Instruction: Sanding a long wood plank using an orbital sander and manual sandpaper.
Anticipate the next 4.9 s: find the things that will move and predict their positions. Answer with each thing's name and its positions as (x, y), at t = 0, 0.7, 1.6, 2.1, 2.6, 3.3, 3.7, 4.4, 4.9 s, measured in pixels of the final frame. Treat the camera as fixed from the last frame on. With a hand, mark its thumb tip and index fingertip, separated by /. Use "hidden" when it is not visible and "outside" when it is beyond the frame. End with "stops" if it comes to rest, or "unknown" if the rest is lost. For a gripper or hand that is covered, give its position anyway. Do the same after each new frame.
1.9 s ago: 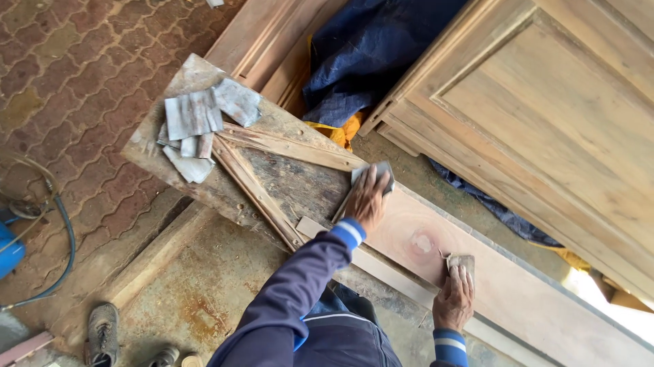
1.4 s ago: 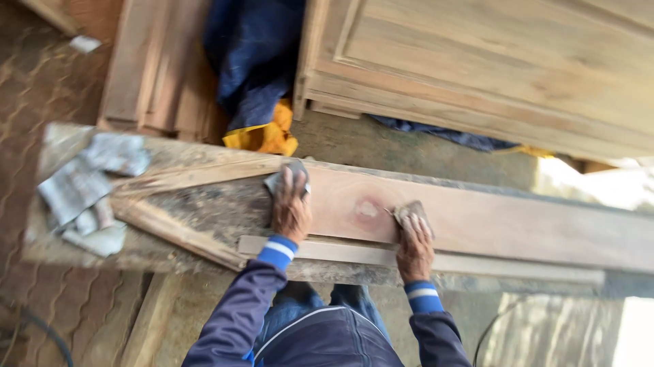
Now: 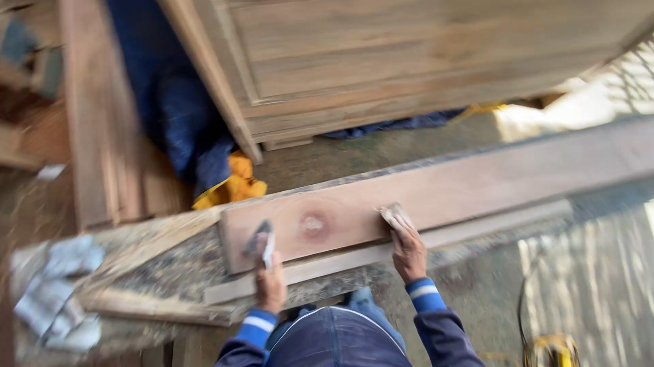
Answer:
pale blue sandpaper piece: (262, 243) (157, 256) outside hidden hidden hidden hidden hidden hidden
left hand: (274, 254)/(264, 238) (167, 265)/(161, 254) outside/(260, 319) outside outside (521, 195)/(519, 167) (559, 191)/(550, 163) (608, 187)/(605, 161) (611, 188)/(607, 163)
right hand: (393, 232)/(391, 218) (255, 299)/(244, 281) unknown

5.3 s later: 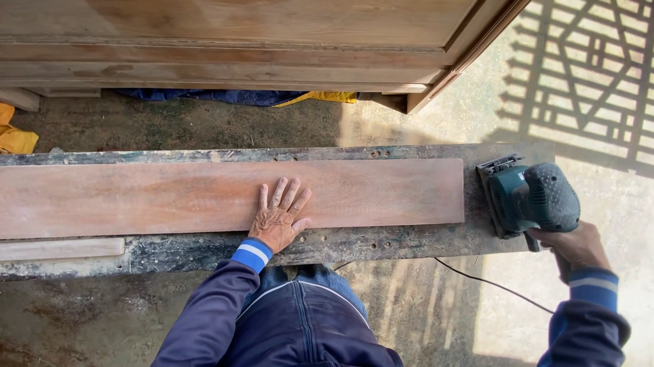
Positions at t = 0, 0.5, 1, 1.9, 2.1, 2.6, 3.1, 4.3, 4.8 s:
dark teal orbital sander: (531, 200) (510, 212) (473, 195) (410, 173) (381, 175) (301, 195) (291, 195) (462, 196) (450, 186)
left hand: (308, 223)/(307, 190) (311, 223)/(309, 191) (312, 224)/(311, 191) (305, 215)/(303, 186) (299, 171)/(297, 144) (312, 175)/(302, 165) (300, 173)/(286, 171) (505, 172)/(472, 174) (484, 158)/(465, 155)
right hand: (530, 235)/(539, 234) (516, 249)/(532, 247) (490, 229)/(500, 223) (417, 204)/(428, 201) (387, 208)/(401, 207) (296, 218)/(315, 210) (284, 219)/(307, 212) (466, 221)/(475, 216) (470, 207)/(478, 197)

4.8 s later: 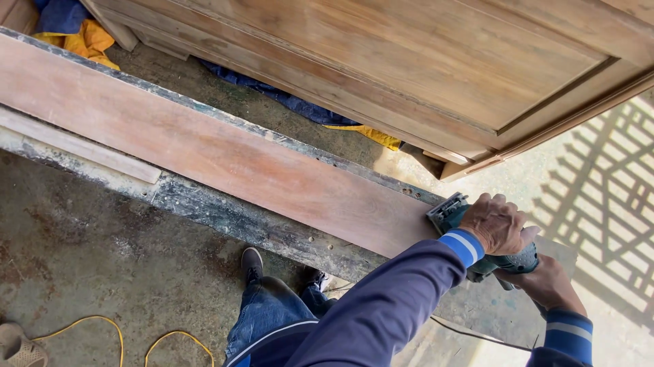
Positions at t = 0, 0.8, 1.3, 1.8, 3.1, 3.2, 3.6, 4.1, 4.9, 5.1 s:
dark teal orbital sander: (488, 247) (380, 191) (279, 176) (218, 179) (359, 246) (371, 249) (364, 243) (279, 210) (332, 237) (381, 261)
left hand: (535, 232)/(516, 224) (395, 159)/(383, 159) (274, 139)/(268, 145) (201, 145)/(202, 150) (370, 228)/(362, 224) (385, 237)/(375, 231) (376, 228)/(367, 226) (275, 186)/(275, 189) (341, 218)/(330, 214) (398, 253)/(385, 241)
right hand: (499, 273)/(510, 269) (395, 215)/(405, 200) (300, 197)/(315, 179) (235, 199)/(253, 188) (372, 273)/(388, 261) (387, 280)/(401, 268) (378, 272)/(394, 260) (291, 234)/(308, 217) (344, 262)/(362, 245) (388, 286)/(407, 271)

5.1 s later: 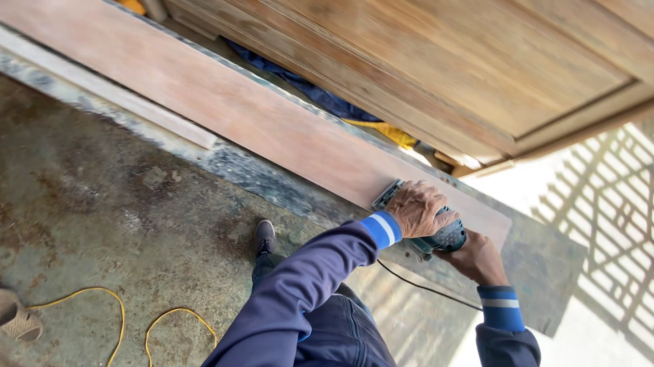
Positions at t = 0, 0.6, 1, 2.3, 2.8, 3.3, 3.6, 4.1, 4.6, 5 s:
dark teal orbital sander: (430, 226) (522, 278) (510, 244) (242, 114) (168, 88) (85, 53) (50, 42) (45, 41) (171, 90) (229, 109)
left hand: (456, 215)/(438, 206) (568, 284)/(543, 268) (552, 240)/(533, 226) (233, 80)/(229, 85) (151, 34)/(150, 55) outside/(60, 19) outside/(31, 10) outside/(29, 2) (156, 38)/(162, 54) (216, 55)/(219, 74)
right hand: (435, 251)/(451, 238) (525, 309)/(538, 303) (521, 275)/(533, 270) (259, 140)/(274, 123) (186, 113)/(206, 96) (104, 77)/(127, 60) (67, 65)/(92, 51) (66, 69)/(92, 56) (185, 123)/(210, 114) (243, 146)/(264, 139)

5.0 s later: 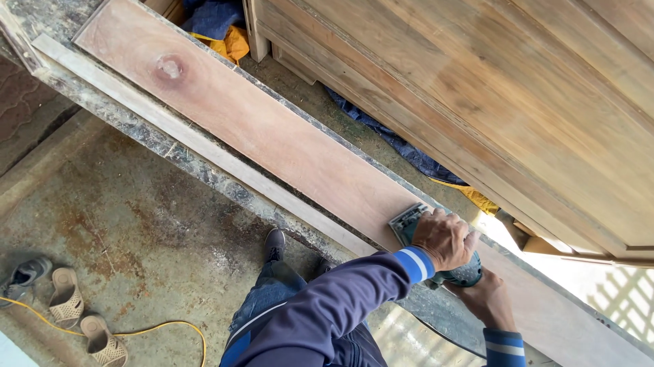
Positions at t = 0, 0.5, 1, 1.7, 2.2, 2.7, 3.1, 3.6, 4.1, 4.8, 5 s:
dark teal orbital sander: (446, 256) (412, 211) (334, 159) (332, 154) (371, 207) (323, 161) (324, 169) (411, 221) (473, 244) (371, 198) (332, 195)
left hand: (477, 231)/(457, 235) (433, 179)/(417, 186) (337, 111)/(329, 126) (338, 105)/(329, 122) (386, 171)/(371, 184) (323, 112)/(316, 132) (323, 123)/(315, 140) (433, 188)/(417, 197) (502, 220)/(482, 221) (375, 162)/(365, 173) (328, 157)/(320, 167)
right hand: (446, 285)/(458, 275) (420, 239)/(436, 230) (343, 181)/(362, 168) (338, 178)/(355, 173) (378, 237)/(390, 234) (333, 183)/(353, 171) (334, 194)/(350, 179) (416, 249)/(431, 236) (478, 274)/(489, 269) (386, 221)/(404, 204) (346, 217)/(362, 199)

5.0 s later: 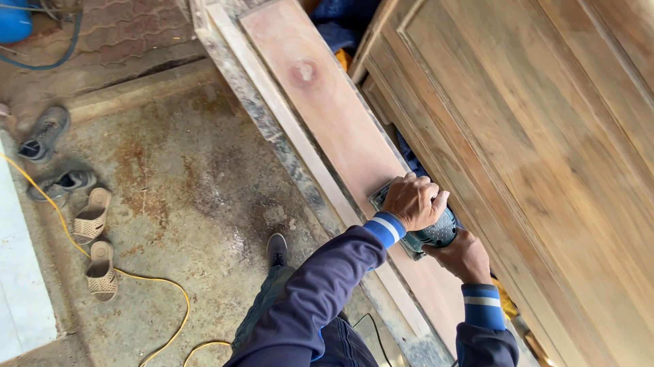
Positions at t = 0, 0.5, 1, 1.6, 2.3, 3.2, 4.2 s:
dark teal orbital sander: (423, 225) (357, 174) (314, 114) (275, 22) (277, 29) (306, 32) (356, 77)
left hand: (446, 192)/(429, 197) (370, 134)/(362, 139) (325, 68)/(321, 76) outside outside/(280, 4) outside/(305, 2) (380, 31)/(369, 45)
right hand: (424, 250)/(442, 240) (361, 197)/(380, 193) (318, 134)/(336, 132) (277, 47)/(298, 42) (277, 52)/(298, 51) (308, 62)/(329, 58) (354, 109)/(367, 115)

